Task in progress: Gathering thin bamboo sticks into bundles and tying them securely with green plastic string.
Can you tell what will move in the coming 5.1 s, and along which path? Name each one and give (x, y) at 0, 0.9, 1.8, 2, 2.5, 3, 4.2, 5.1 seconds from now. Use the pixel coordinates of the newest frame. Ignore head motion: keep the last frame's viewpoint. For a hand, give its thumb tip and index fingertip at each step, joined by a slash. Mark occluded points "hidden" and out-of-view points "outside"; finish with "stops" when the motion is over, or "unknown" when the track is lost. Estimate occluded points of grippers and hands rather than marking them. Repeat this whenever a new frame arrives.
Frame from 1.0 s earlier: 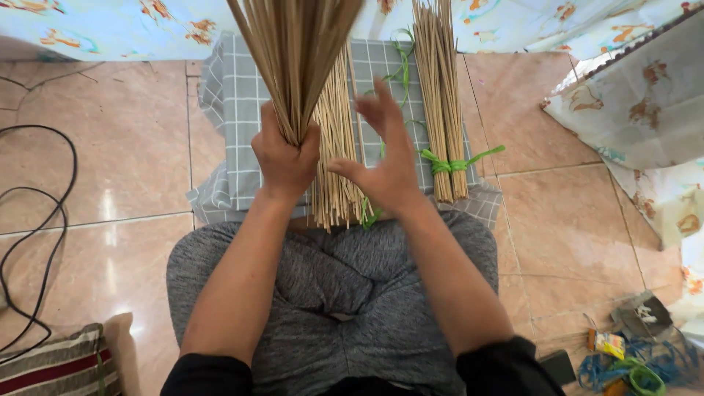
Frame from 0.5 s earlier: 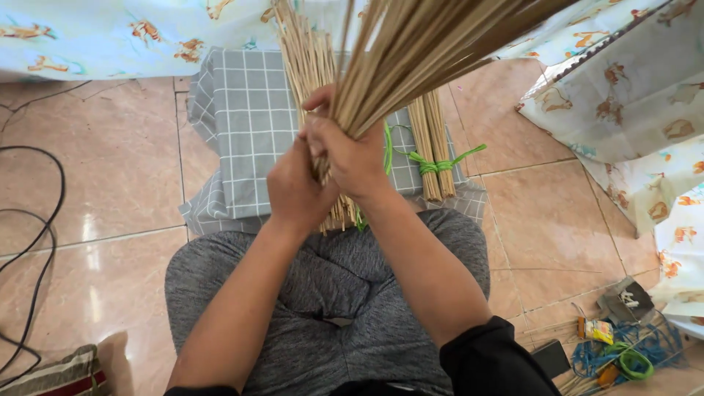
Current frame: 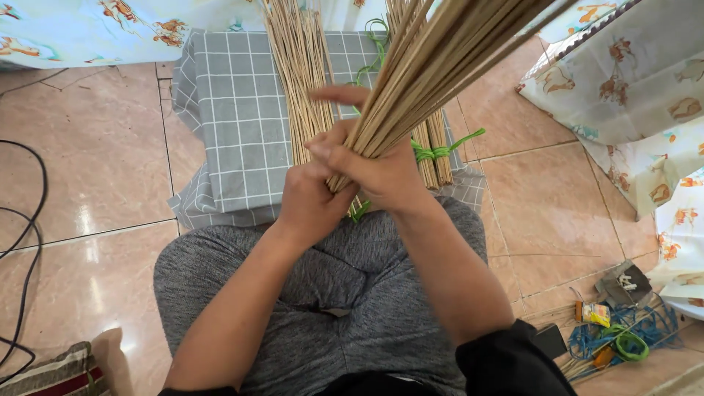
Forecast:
untied bundle of thin bamboo sticks: (438, 61) (433, 54) (464, 61) (461, 58) (457, 59) (461, 54) (473, 77) (59, 17)
left hand: (356, 182)/(348, 153) (309, 145)/(267, 92) (306, 142)/(286, 107) (308, 143)/(292, 110) (314, 141)/(305, 123) (317, 146)/(311, 128) (368, 210)/(356, 164) (211, 96)/(242, 152)
right hand: (318, 153)/(334, 82) (354, 102)/(361, 94) (372, 89)/(381, 84) (371, 93)/(375, 81) (353, 103)/(355, 97) (352, 106)/(354, 103) (383, 109)/(391, 99) (333, 158)/(338, 135)

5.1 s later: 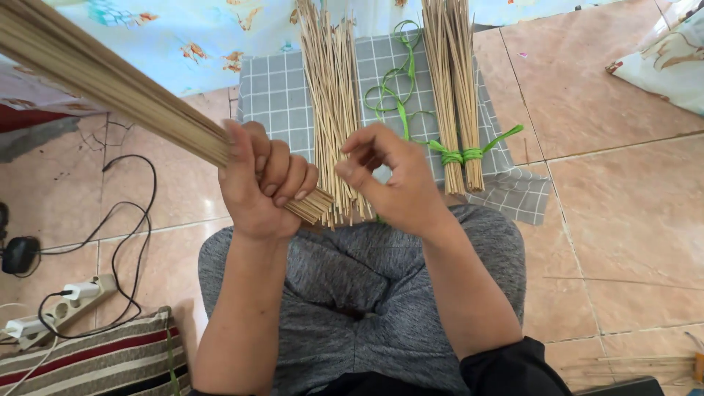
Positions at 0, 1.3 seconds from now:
untied bundle of thin bamboo sticks: (119, 91) (142, 202)
left hand: (220, 128)/(253, 169) (256, 268)/(252, 235)
right hand: (336, 171)/(342, 150) (314, 199)/(317, 190)

